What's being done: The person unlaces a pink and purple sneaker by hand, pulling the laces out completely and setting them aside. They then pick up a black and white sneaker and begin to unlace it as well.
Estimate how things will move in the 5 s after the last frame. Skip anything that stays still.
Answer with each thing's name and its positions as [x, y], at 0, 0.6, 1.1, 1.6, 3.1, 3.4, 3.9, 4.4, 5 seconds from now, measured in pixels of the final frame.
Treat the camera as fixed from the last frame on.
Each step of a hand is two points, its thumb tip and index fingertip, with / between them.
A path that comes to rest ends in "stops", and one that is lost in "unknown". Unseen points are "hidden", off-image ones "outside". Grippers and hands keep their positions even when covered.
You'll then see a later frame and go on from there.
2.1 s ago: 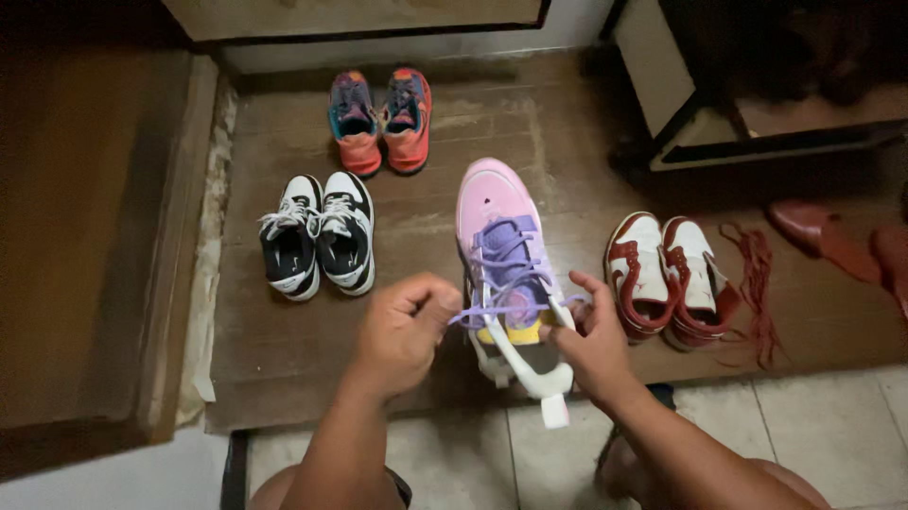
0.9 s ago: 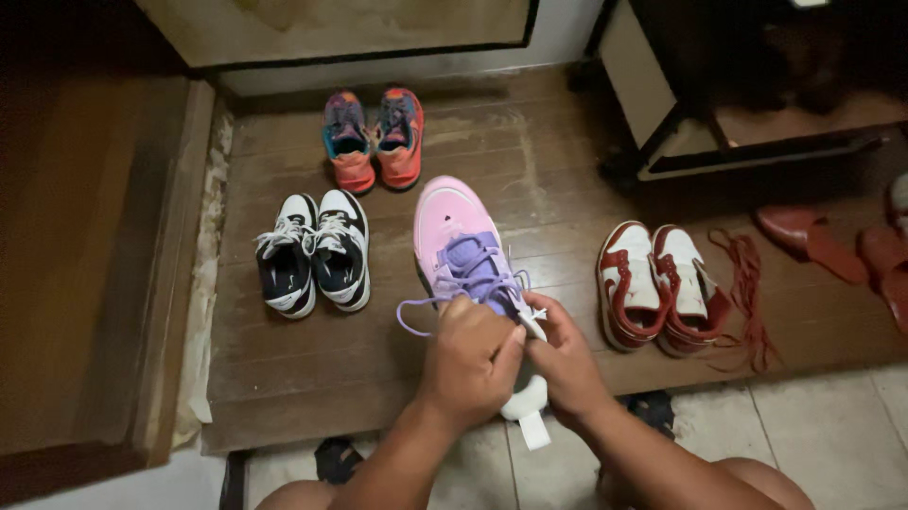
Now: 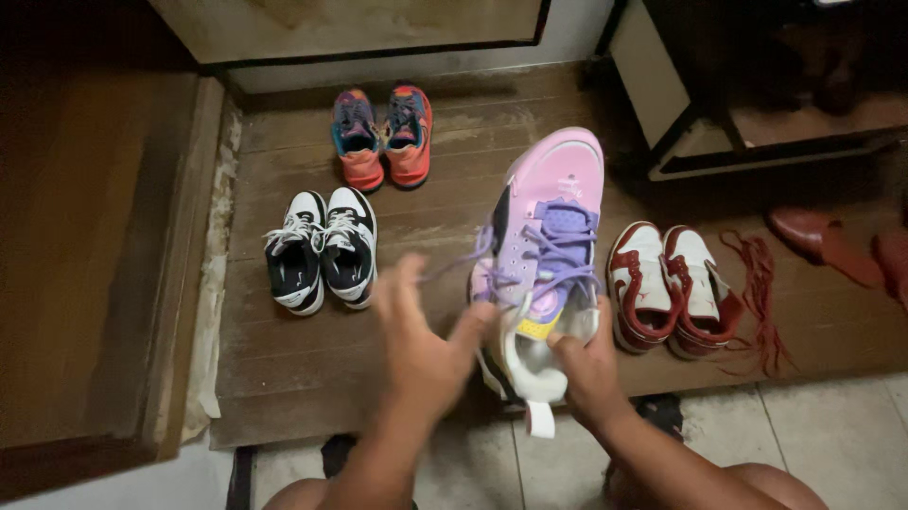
pink and purple sneaker: [548, 266] [518, 284] [519, 295] [522, 294] [550, 286] [542, 294] [553, 315] [559, 319] [576, 254]
purple shoelace: [556, 255] [521, 267] [525, 284] [530, 280] [565, 275] [557, 281] [571, 311] [573, 319] [598, 241]
left hand: [483, 308]/[414, 259] [496, 321]/[479, 319] [493, 321]/[473, 323] [504, 333]/[487, 331] [527, 333]/[516, 339] [524, 335]/[512, 346] [538, 403]/[504, 367] [556, 397]/[553, 366] [576, 388]/[504, 293]
right hand: [557, 337]/[562, 291] [544, 333]/[577, 278] [597, 292]/[599, 290] [530, 341]/[528, 313] [538, 330]/[540, 317] [546, 336]/[548, 323] [541, 339]/[543, 338] [510, 374]/[509, 369] [565, 330]/[594, 266]

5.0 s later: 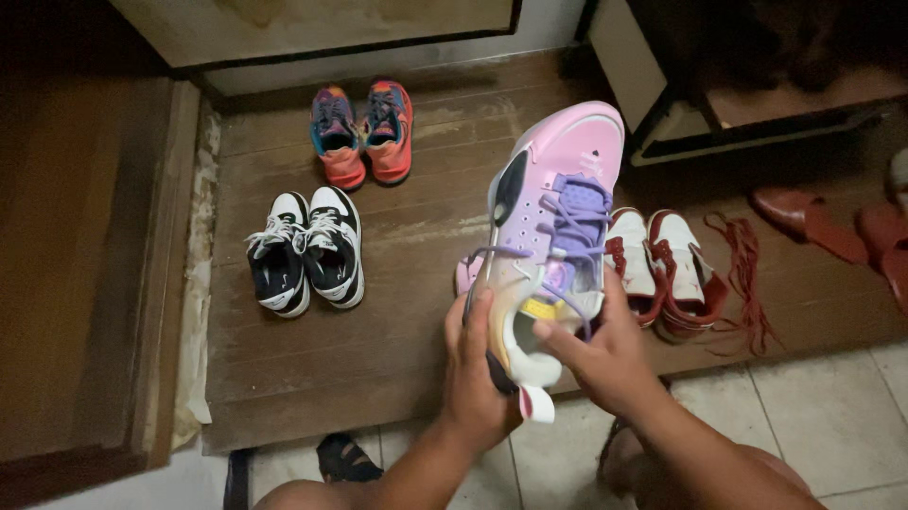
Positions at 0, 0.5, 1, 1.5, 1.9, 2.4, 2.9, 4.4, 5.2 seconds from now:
pink and purple sneaker: [550, 248] [526, 265] [514, 278] [512, 295] [516, 292] [469, 287] [476, 270] stops
purple shoelace: [572, 234] [535, 250] [521, 259] [529, 282] [533, 281] [468, 258] [482, 255] [458, 275] [456, 275]
left hand: [555, 382]/[479, 290] [499, 327]/[474, 308] [484, 323]/[477, 321] [497, 345]/[492, 336] [492, 342]/[485, 344] [436, 320]/[430, 323] [447, 333]/[433, 332] [492, 337]/[494, 317] [501, 331]/[498, 314]
right hand: [542, 324]/[570, 259] [546, 341]/[575, 266] [521, 346]/[534, 293] [510, 340]/[512, 329] [510, 352]/[513, 343] [565, 310]/[568, 316] [537, 331]/[566, 287] [513, 357]/[512, 295] [512, 361]/[508, 297]

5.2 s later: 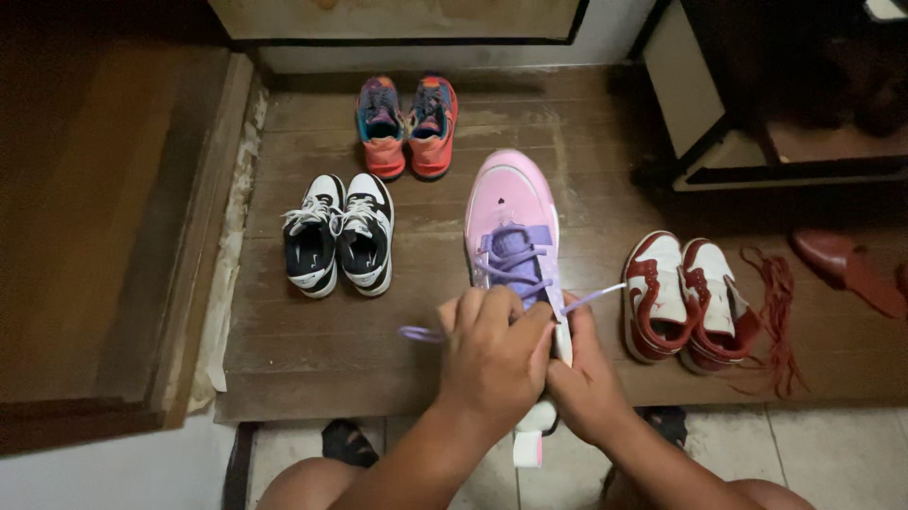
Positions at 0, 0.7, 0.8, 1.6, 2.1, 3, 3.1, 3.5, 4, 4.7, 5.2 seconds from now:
pink and purple sneaker: [515, 266] [590, 237] [570, 243] [550, 291] [517, 266] [543, 286] [542, 286] [548, 281] [529, 277] [553, 282] [511, 263]
purple shoelace: [511, 268] [597, 231] [570, 247] [558, 282] [523, 256] [556, 276] [556, 275] [565, 271] [542, 270] [572, 272] [523, 256]
left hand: [551, 329]/[549, 312] [540, 328]/[499, 316] [537, 326]/[497, 330] [531, 330]/[516, 336] [485, 298]/[473, 301] [507, 314]/[492, 321] [506, 309]/[489, 319] [525, 324]/[513, 322] [506, 307]/[490, 308] [539, 338]/[526, 332] [480, 291]/[467, 291]
right hand: [548, 362]/[549, 298] [577, 330]/[602, 275] [561, 337]/[583, 276] [565, 306]/[566, 305] [673, 282]/[684, 273] [611, 307]/[604, 318] [605, 304]/[608, 322] [543, 328]/[548, 307] [587, 317]/[572, 321] [540, 328]/[542, 305] [650, 296]/[650, 296]

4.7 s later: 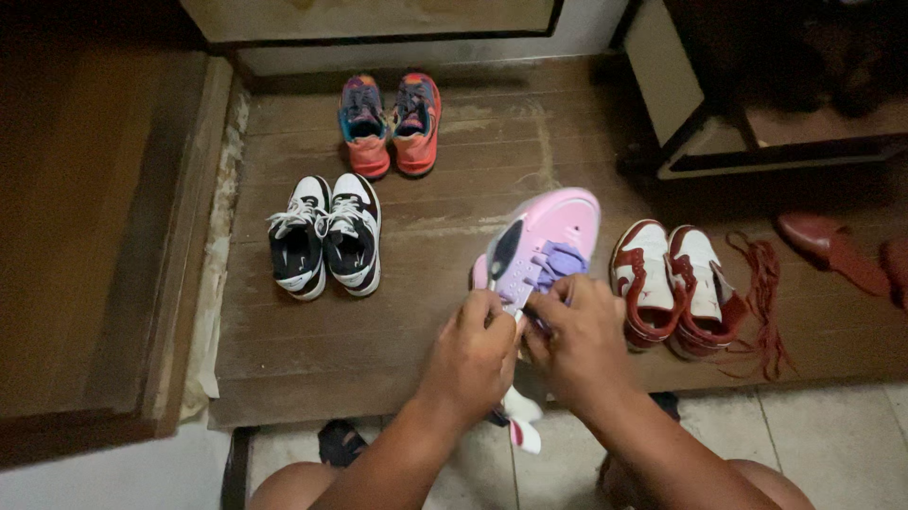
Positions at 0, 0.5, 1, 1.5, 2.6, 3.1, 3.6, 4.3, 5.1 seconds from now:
pink and purple sneaker: [535, 276] [493, 259] [538, 269] [519, 282] [518, 263] [520, 278] [572, 252] [521, 270] [527, 295]
purple shoelace: [553, 266] [504, 252] [554, 262] [523, 262] [524, 249] [516, 266] [557, 231] [523, 254] [538, 277]
left hand: [524, 333]/[510, 328] [463, 289]/[450, 290] [517, 326]/[503, 323] [469, 300]/[460, 301] [469, 303]/[457, 287] [496, 328]/[488, 316] [231, 240]/[240, 264] [491, 314]/[473, 259] [483, 313]/[437, 270]
right hand: [524, 323]/[525, 300] [629, 286]/[630, 287] [518, 314]/[518, 293] [536, 359]/[542, 352] [573, 303]/[543, 296] [567, 307]/[545, 282] [613, 284]/[583, 283] [550, 304]/[568, 261] [600, 296]/[597, 298]

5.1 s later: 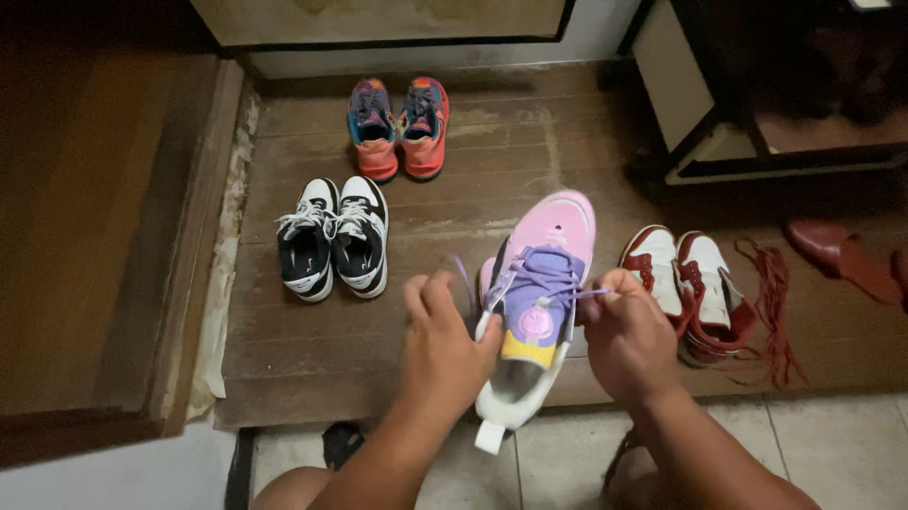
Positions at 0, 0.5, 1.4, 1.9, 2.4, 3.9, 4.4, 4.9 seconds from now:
pink and purple sneaker: [536, 300] [518, 291] [486, 250] [518, 272] [498, 293] [517, 290] [493, 290] [520, 290]
purple shoelace: [546, 282] [528, 273] [489, 235] [518, 255] [494, 282] [501, 269] [486, 273] [508, 266]
left hand: [492, 317]/[447, 274] [465, 303]/[460, 298] [442, 280]/[438, 277] [466, 297]/[462, 300] [502, 330]/[516, 304] [477, 307]/[480, 308] [507, 320]/[504, 293] [502, 332]/[494, 333]
right hand: [609, 301]/[606, 304] [552, 323]/[546, 320] [564, 303]/[559, 267] [556, 302]/[528, 265] [533, 335]/[532, 283] [562, 287]/[542, 279] [529, 313]/[520, 278] [556, 300]/[542, 279]

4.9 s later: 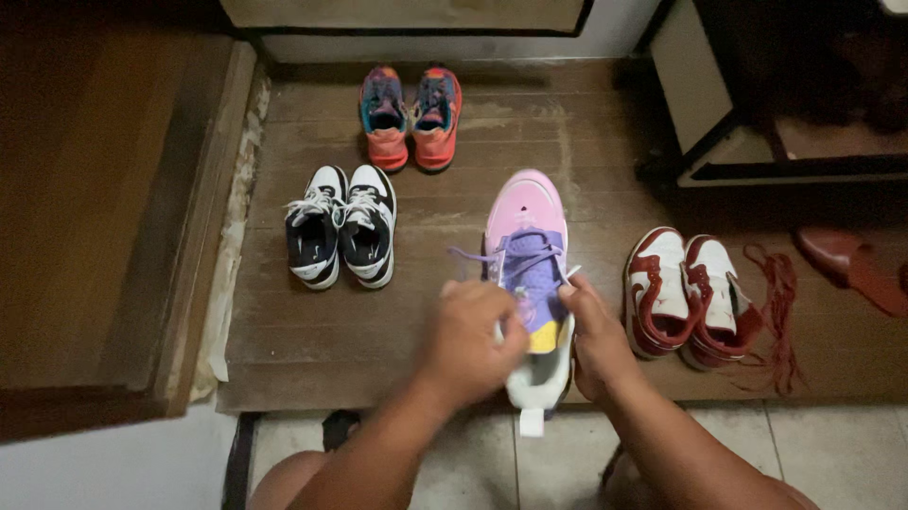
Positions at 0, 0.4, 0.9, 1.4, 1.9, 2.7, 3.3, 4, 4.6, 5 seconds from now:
pink and purple sneaker: [531, 283] [558, 272] [535, 275] [545, 296] [544, 288] [511, 272] [536, 290] [560, 289] [561, 297] [496, 254]
purple shoelace: [522, 258] [538, 242] [535, 249] [546, 271] [550, 271] [528, 250] [554, 265] [569, 269] [574, 272] [507, 214]
left hand: [513, 324]/[505, 325] [386, 249]/[360, 239] [502, 302]/[492, 307] [514, 312]/[505, 318] [517, 318]/[508, 319] [480, 293]/[476, 291] [497, 305]/[489, 306] [535, 334]/[525, 333] [526, 330]/[515, 335] [465, 283]/[456, 295]
right hand: [567, 295]/[552, 273] [599, 283]/[557, 278] [562, 296]/[568, 260] [560, 295]/[567, 292] [587, 281]/[595, 271] [644, 258]/[657, 240] [603, 279]/[605, 285] [545, 314]/[550, 306] [565, 327]/[573, 322] [643, 266]/[646, 273]

